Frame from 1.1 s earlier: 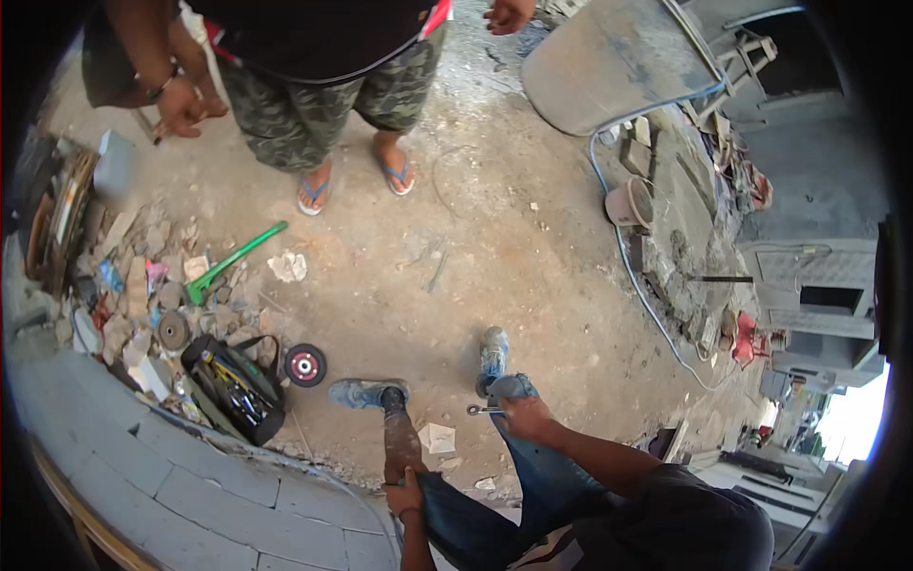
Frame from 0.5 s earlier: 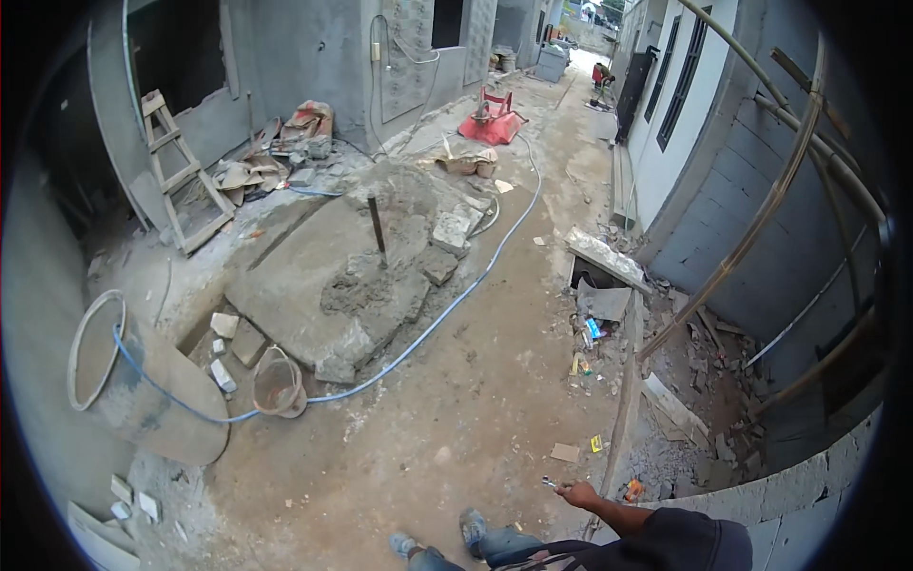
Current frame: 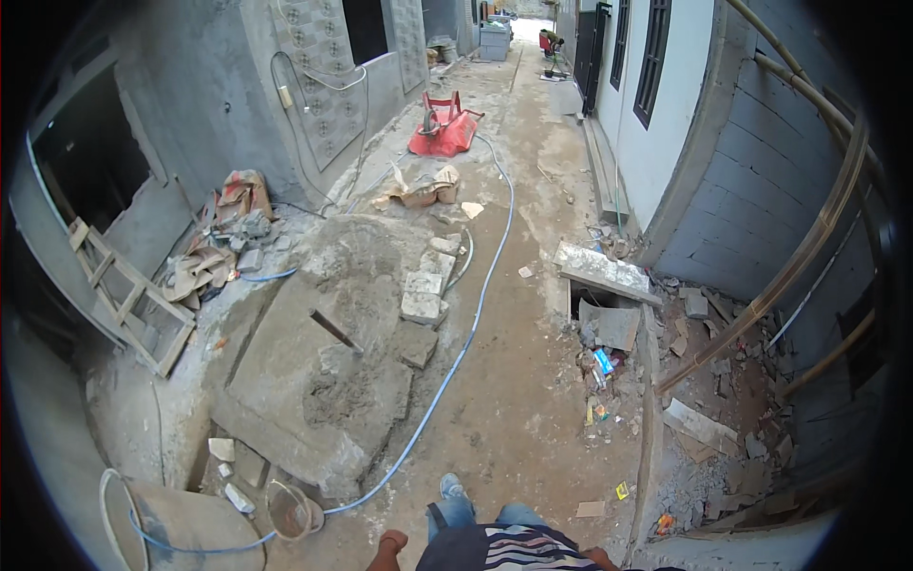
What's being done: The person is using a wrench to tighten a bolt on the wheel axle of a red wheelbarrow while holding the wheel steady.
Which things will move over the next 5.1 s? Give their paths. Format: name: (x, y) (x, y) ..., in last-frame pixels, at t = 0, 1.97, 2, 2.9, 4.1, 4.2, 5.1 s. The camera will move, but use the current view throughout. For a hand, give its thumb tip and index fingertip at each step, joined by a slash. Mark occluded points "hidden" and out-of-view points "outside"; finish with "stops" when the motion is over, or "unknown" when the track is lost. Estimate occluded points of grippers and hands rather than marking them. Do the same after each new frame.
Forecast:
silver combination wrench: hidden (540, 143) (535, 140) (501, 136) (447, 143) (445, 146) (434, 147)
left hand: (402, 537)/(400, 541) (459, 190)/(463, 194) (461, 188)/(464, 193) (454, 157)/(452, 163) (389, 142)/(389, 146) (392, 139)/(390, 142) (425, 140)/(421, 141)
right hand: (574, 545)/(578, 555) (541, 144)/(543, 147) (538, 142)/(539, 144) (502, 136)/(502, 137) (447, 140)/(449, 146) (445, 144)/(446, 149) (433, 147)/(433, 149)

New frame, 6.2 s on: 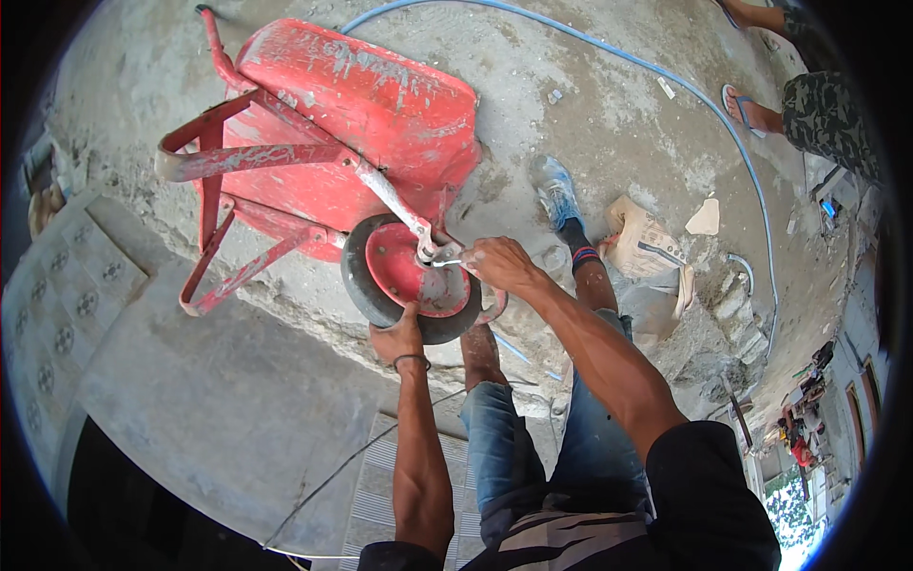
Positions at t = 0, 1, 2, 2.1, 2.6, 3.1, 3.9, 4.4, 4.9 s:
silver combination wrench: (448, 261) (573, 299) hidden hidden (574, 298) (585, 305) (479, 245) (465, 270) (447, 270)
left hand: (415, 301)/(388, 305) (426, 266)/(391, 280) (424, 264)/(390, 278) (425, 264)/(391, 278) (425, 267)/(389, 279) (422, 270)/(386, 284) (408, 283)/(375, 289) (403, 296)/(383, 297) (405, 300)/(385, 296)
right hand: (480, 262)/(474, 263) (600, 319)/(606, 323) (602, 319)/(605, 312) (602, 321)/(604, 313) (601, 325)/(605, 320) (597, 331)/(605, 324) (492, 260)/(488, 244) (487, 286)/(477, 267) (469, 283)/(456, 267)

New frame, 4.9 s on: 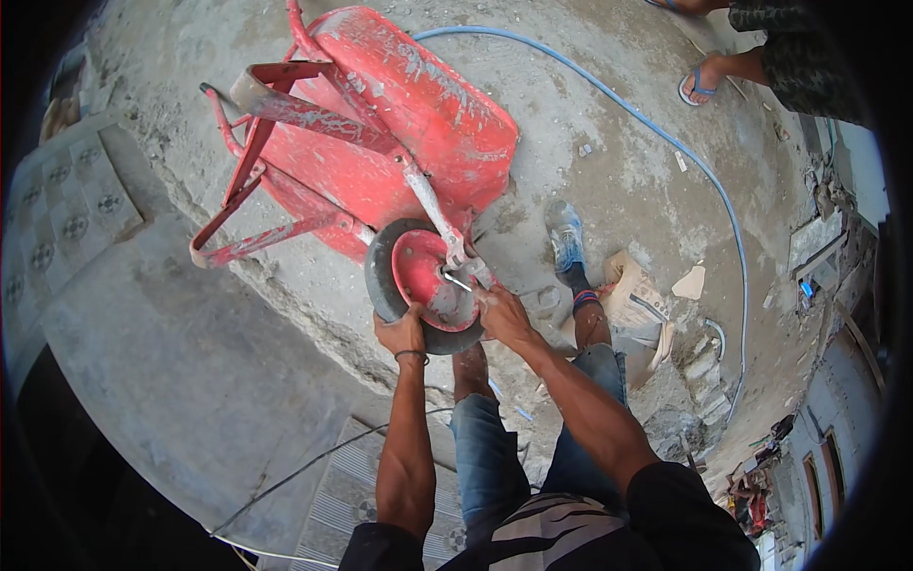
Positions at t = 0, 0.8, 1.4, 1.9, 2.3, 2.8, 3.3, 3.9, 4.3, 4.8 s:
silver combination wrench: (462, 284) (464, 285) (447, 283) (467, 340) (480, 377) (483, 387) (490, 387) (487, 385) (494, 380) (510, 294)
left hand: (419, 304)/(396, 298) (417, 302)/(396, 295) (406, 299)/(388, 289) (434, 248)/(416, 252) (481, 246)/(459, 248) (478, 243)/(456, 244) (475, 242)/(453, 243) (466, 240)/(445, 241) (422, 236)/(402, 238) (416, 278)/(391, 281)
right hand: (481, 300)/(471, 283) (484, 303)/(474, 285) (466, 303)/(460, 291) (523, 363)/(534, 352) (475, 393)/(486, 387) (479, 401)/(487, 393) (485, 401)/(492, 393) (483, 399)/(490, 392) (490, 397)/(497, 391) (511, 318)/(516, 300)

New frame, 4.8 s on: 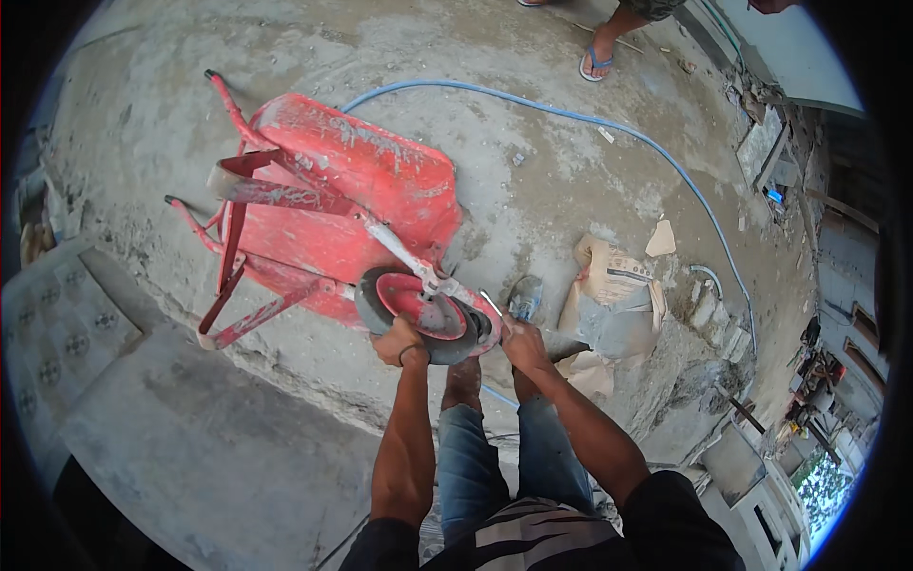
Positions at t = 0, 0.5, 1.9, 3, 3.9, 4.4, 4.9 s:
silver combination wrench: (494, 305) (471, 269) (432, 217) (455, 231) (450, 231) (442, 219) (389, 207)
left hand: (404, 317)/(383, 328) (425, 312)/(396, 321) stops
right hand: (502, 326)/(501, 309) (483, 276)/(480, 268) (428, 226)/(431, 221) (446, 239)/(450, 230) (442, 240)/(449, 232) (445, 225)/(449, 226) (394, 209)/(391, 206)

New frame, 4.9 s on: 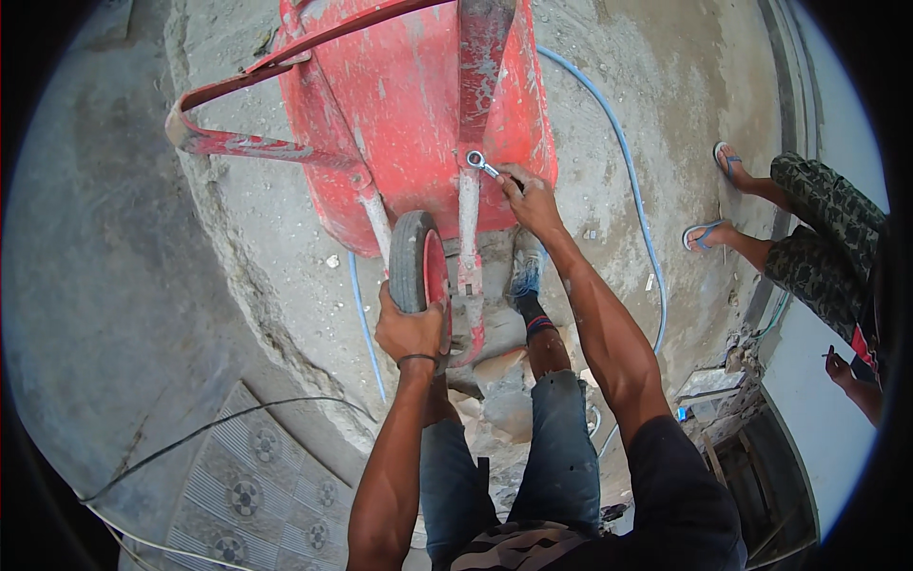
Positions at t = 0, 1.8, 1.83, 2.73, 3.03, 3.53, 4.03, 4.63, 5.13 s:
silver combination wrench: (496, 173) (492, 147) (490, 147) (529, 271) (533, 269) (502, 264) (505, 264) (534, 279) (563, 284)
left hand: (433, 302)/(388, 281) (432, 306)/(384, 285) (432, 306)/(384, 285) (428, 305)/(382, 281) (426, 304)/(382, 281) (428, 304)/(382, 281) (489, 317)/(457, 278) (477, 315)/(456, 271) (519, 316)/(525, 304)
right hand: (501, 181)/(498, 172) (492, 150)/(490, 144) (491, 149)/(489, 143) (532, 249)/(515, 225) (537, 248)/(524, 225) (482, 266)/(480, 258) (482, 265)/(486, 255) (530, 279)/(529, 275) (587, 275)/(586, 269)

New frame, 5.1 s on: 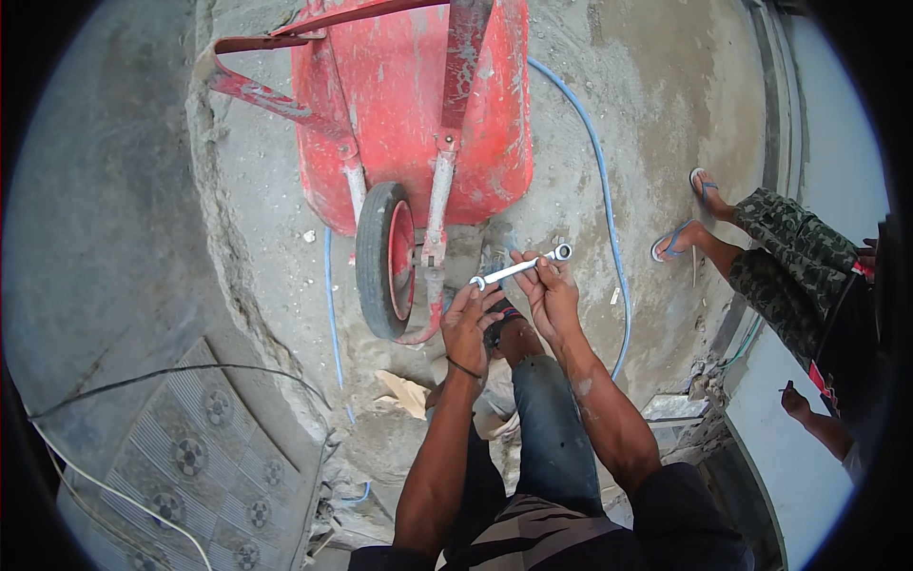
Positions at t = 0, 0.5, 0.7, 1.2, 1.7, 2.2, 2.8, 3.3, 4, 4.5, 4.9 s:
silver combination wrench: (521, 267) (488, 226) (470, 223) (463, 226) (466, 232) (462, 231) (460, 226) (472, 226) (473, 221) stops
left hand: (475, 290)/(483, 282) (467, 260)/(463, 253) (454, 276)/(436, 265) (443, 267)/(420, 250) (451, 268)/(424, 250) (450, 268)/(423, 248) (443, 248)/(431, 235) (455, 237)/(433, 222) (454, 228)/(422, 223) stops
right hand: (545, 260)/(544, 256) (504, 233)/(494, 220) (491, 222)/(476, 215) (485, 226)/(470, 220) (487, 230)/(471, 227) (481, 235)/(467, 228) (490, 225)/(465, 223) (479, 215)/(479, 212) (489, 207)/(487, 207) (514, 212)/(503, 199) (540, 225)/(531, 187)

